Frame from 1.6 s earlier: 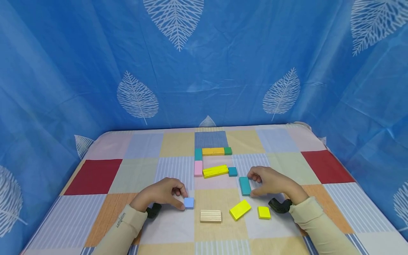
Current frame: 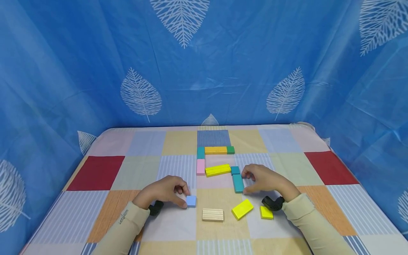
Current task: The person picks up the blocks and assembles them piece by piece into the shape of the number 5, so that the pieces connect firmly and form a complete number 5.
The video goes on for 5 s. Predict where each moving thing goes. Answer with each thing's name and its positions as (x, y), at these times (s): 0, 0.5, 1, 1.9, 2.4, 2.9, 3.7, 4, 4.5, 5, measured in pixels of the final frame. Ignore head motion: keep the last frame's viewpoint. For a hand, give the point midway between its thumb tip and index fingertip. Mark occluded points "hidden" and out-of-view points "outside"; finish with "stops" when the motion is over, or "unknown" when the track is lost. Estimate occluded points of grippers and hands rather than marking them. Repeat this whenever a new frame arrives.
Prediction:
wide yellow rectangular block: (242, 209) (242, 209) (242, 209) (242, 209) (242, 209) (242, 209) (241, 207) (238, 205) (235, 201) (234, 200)
right hand: (244, 187) (244, 187) (243, 186) (245, 185) (244, 196) (244, 207) (244, 208) (242, 205) (239, 203) (238, 201)

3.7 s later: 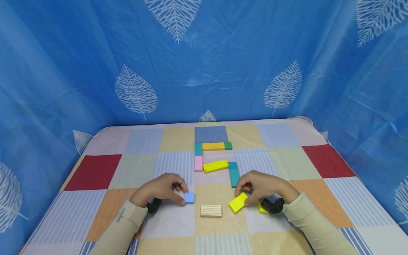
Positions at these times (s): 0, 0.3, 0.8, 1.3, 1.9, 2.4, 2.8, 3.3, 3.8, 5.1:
wide yellow rectangular block: (239, 203) (236, 200) (234, 197) (232, 196) stops
right hand: (243, 203) (240, 201) (237, 198) (236, 197) (235, 196) (235, 196) (233, 193) (226, 193) (219, 201) (215, 210)

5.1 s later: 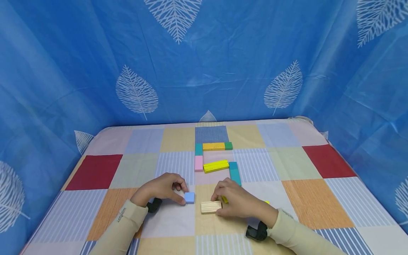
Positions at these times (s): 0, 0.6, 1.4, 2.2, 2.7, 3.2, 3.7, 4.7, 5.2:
small yellow square block: (267, 203) (267, 203) (267, 203) (267, 203) (267, 203) (267, 203) (267, 203) (258, 205) (256, 203)
right hand: (215, 210) (215, 204) (216, 201) (221, 196) (235, 191) (251, 195) (266, 204) (263, 206) (262, 205)

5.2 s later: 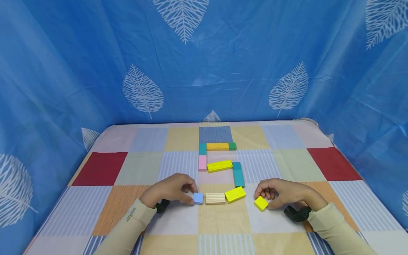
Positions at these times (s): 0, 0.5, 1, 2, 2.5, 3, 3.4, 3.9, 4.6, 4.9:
small yellow square block: (261, 203) (261, 203) (259, 201) (238, 184) (231, 182) (220, 181) (214, 181) (209, 181) (206, 183) (206, 184)
right hand: (265, 206) (265, 205) (263, 203) (242, 187) (234, 184) (224, 183) (217, 183) (212, 183) stops

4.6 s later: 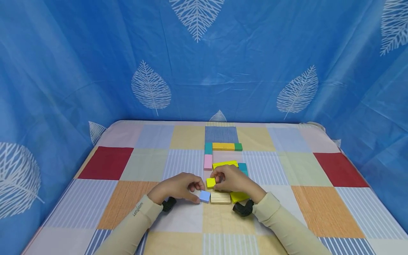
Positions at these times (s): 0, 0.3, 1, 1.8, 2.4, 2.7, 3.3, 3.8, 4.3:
small yellow square block: (211, 183) (211, 183) (211, 183) (211, 183) (211, 183) (211, 183) (211, 183) (206, 183) (200, 184)
left hand: (202, 199) (202, 198) (202, 198) (202, 198) (202, 198) (201, 190) (212, 184) (206, 186) (200, 186)
right hand: (214, 185) (216, 183) (233, 179) (247, 188) (248, 193) stops

